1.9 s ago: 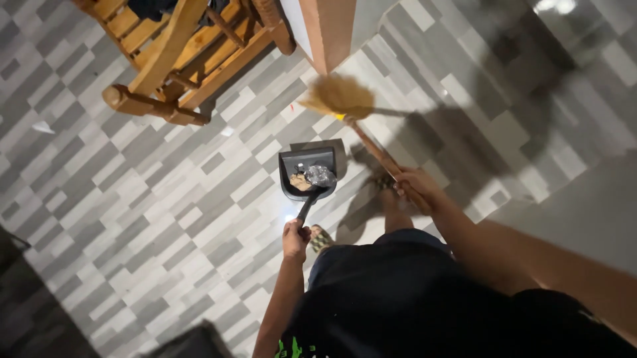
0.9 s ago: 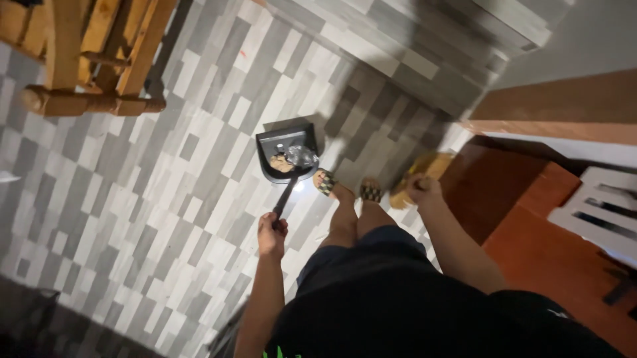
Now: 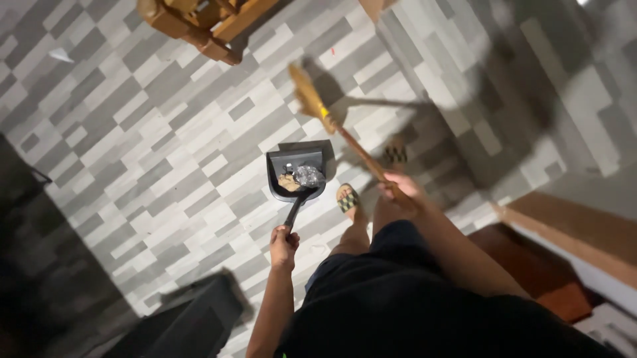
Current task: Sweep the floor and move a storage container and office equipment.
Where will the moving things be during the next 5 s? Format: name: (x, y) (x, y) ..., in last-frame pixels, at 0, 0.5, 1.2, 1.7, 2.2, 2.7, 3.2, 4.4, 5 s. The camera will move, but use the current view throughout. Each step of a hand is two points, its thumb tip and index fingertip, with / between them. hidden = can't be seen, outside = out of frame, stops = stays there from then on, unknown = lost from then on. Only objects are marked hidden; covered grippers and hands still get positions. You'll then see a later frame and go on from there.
straw broom with wooden handle: (340, 131) (371, 68) outside (314, 57) (335, 88) (289, 69) (311, 13) (263, 48) (324, 62)
black long-handled dustpan: (297, 176) (306, 143) (321, 126) (317, 132) (307, 162) (298, 160) (300, 109) (284, 134) (270, 158)
left hand: (284, 228)/(285, 228) (305, 203)/(305, 203) (333, 188)/(334, 187) (329, 192)/(331, 191) (324, 219)/(324, 219) (315, 213)/(317, 213) (322, 171)/(324, 170) (337, 177)/(337, 176) (313, 195)/(315, 194)
right hand: (386, 174)/(378, 181) (396, 93)/(393, 98) (384, 46)/(384, 48) (395, 74)/(385, 76) (369, 118)/(372, 126) (369, 124)/(369, 114) (354, 52)/(357, 56) (316, 50)/(317, 52) (342, 77)/(344, 81)

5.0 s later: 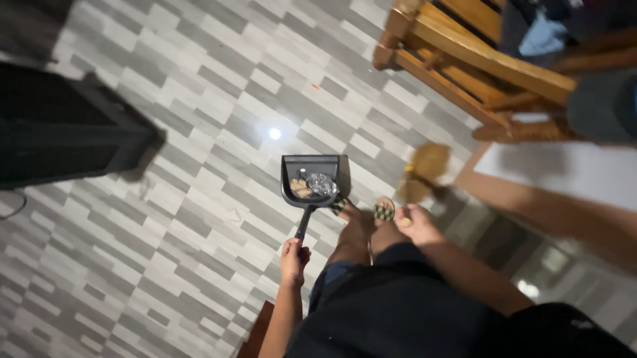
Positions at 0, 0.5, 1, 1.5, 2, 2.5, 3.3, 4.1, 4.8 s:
straw broom with wooden handle: (411, 182) (310, 98) (327, 237) (320, 165) (293, 192) (264, 292) (208, 206) (260, 166) (203, 302)
black long-handled dustpan: (311, 181) (298, 167) (346, 160) (364, 160) (336, 174) (286, 235) (276, 242) (285, 238) (253, 239)
left hand: (297, 240)/(299, 241) (319, 235)/(319, 234) (396, 215)/(399, 215) (425, 198)/(424, 198) (395, 213)/(393, 212) (350, 282)/(347, 277) (331, 284)/(330, 281) (329, 284)/(329, 282) (303, 282)/(302, 282)
right hand: (404, 203)/(402, 207) (367, 148)/(365, 157) (390, 214)/(397, 217) (363, 132)/(359, 132) (376, 177)/(356, 170) (286, 281)/(286, 281) (266, 227)/(262, 214) (299, 161)/(299, 162) (245, 277)/(243, 274)

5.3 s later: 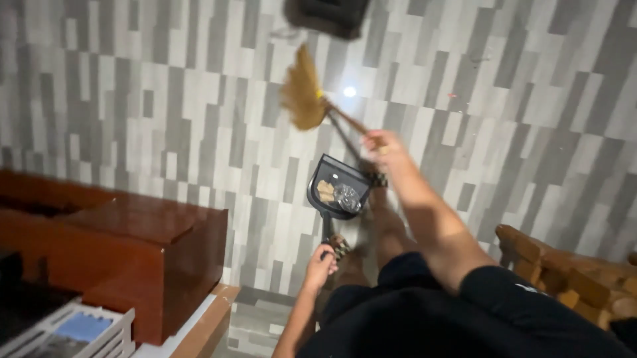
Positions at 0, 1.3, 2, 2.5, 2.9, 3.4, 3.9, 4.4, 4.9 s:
straw broom with wooden handle: (330, 106) outside outside outside outside outside outside outside outside
black long-handled dustpan: (338, 189) (379, 69) (409, 32) (431, 9) (423, 7) stops
tall dark container with gray top: (328, 14) (328, 14) (328, 14) (328, 14) (328, 14) outside outside outside outside
left hand: (332, 254)/(333, 252) (360, 79)/(361, 77) (413, 5)/(415, 6) outside outside outside outside outside outside
right hand: (371, 133)/(367, 135) (488, 27)/(491, 27) outside outside outside outside outside outside outside

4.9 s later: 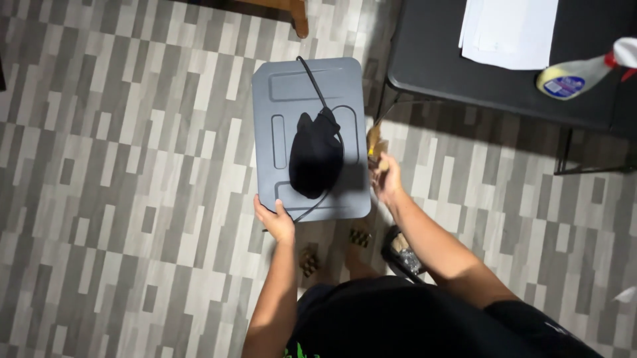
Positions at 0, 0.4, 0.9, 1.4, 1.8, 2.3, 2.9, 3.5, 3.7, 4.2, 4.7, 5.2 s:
straw broom with wooden handle: (375, 154) (363, 154) (335, 132) (319, 97) (290, 50) (317, 44) outside outside outside outside outside outside
tall dark container with gray top: (312, 139) (306, 120) (288, 88) (239, 105) (235, 116) (211, 57) (161, 3) outside stops
left hand: (279, 201)/(254, 196) (259, 167)/(237, 159) (228, 125)/(208, 115) (230, 162)/(211, 166) (259, 162)/(237, 172) (249, 90)/(231, 109) (192, 25)/(179, 46) outside outside outside outside outside
right hand: (384, 154)/(377, 162) (359, 157)/(353, 161) (319, 128)/(322, 130) (306, 90)/(302, 102) (319, 62)/(315, 63) (342, 53)/(339, 56) outside outside outside outside outside outside

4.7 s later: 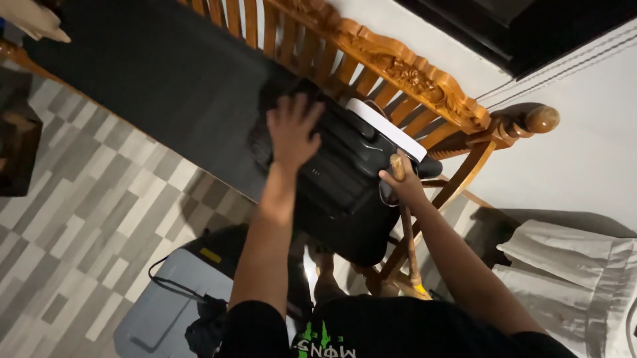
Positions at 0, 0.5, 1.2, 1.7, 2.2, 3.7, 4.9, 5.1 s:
straw broom with wooden handle: (411, 249) (417, 253) (427, 329) outside outside (531, 243) (454, 357) (450, 326)
black hard-shell suitcase: (333, 159) (339, 178) (342, 208) (442, 269) (534, 330) (485, 200) (494, 204) (494, 204)
left hand: (319, 135)/(311, 103) (334, 175)/(331, 157) (385, 290)/(363, 291) outside outside (511, 193)/(522, 182) (410, 288)/(409, 277) (403, 239)/(403, 225)
right hand: (381, 174)/(399, 151) (387, 197)/(400, 171) (424, 289)/(446, 258) outside outside (506, 256)/(525, 241) (449, 298)/(447, 287) (437, 262)/(438, 252)

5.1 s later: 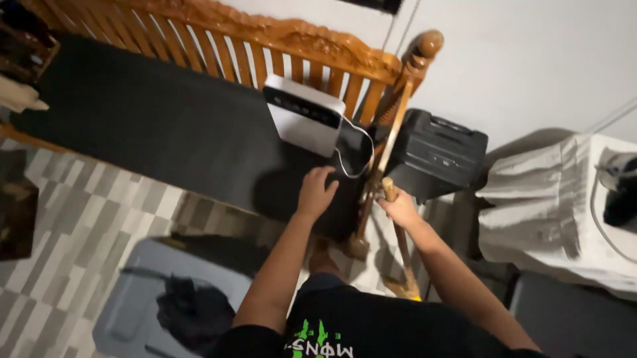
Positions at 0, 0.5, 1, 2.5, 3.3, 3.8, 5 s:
straw broom with wooden handle: (405, 259) (384, 179) (372, 185) (376, 183) (439, 347) outside (461, 238)
white appliance with black control panel: (305, 115) (306, 111) (305, 128) (322, 138) (411, 227) (465, 268) (405, 204)
left hand: (337, 185)/(333, 172) (320, 108)/(327, 87) (320, 131)/(326, 116) (321, 141)/(319, 124) (436, 305)/(438, 273) (501, 313)/(511, 284) (420, 210)/(423, 195)
right hand: (376, 200)/(377, 192) (362, 123)/(363, 113) (330, 152)/(331, 130) (356, 147)/(364, 124) (468, 293)/(512, 268) (526, 324)/(563, 314) (457, 259)/(460, 263)

